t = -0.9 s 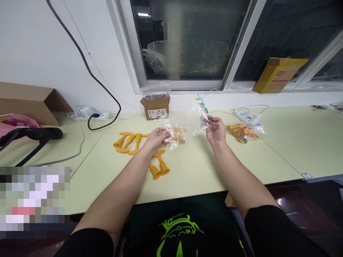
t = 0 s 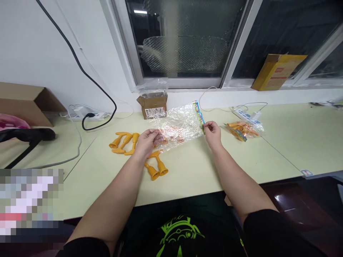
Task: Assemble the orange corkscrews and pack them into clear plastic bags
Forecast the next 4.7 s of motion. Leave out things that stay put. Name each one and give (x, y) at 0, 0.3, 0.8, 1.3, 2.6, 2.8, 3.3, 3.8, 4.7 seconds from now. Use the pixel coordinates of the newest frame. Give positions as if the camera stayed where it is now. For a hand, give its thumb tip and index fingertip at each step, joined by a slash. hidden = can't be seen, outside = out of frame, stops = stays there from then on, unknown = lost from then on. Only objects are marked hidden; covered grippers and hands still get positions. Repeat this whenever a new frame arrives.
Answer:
clear plastic bag with blue header: (181, 126) (178, 128) (175, 123) (178, 122) (172, 130) (173, 131) (173, 130) (160, 131) (152, 129)
orange corkscrew: (160, 164) (160, 164) (160, 164) (160, 164) (160, 164) (160, 164) (160, 164) (160, 164) (182, 149)
left hand: (160, 131)/(157, 131) (164, 135)/(160, 131) (172, 137)/(164, 139) (171, 140)/(162, 130) (178, 143)/(177, 144) (177, 143)/(176, 144) (166, 133)/(159, 129) unknown
right hand: (204, 127)/(205, 126) (201, 127)/(200, 127) (175, 143)/(174, 135) (189, 134)/(185, 133) (176, 146)/(172, 140) (178, 144)/(171, 139) (173, 144)/(171, 130) (172, 149)/(166, 148) (188, 153)/(187, 151)

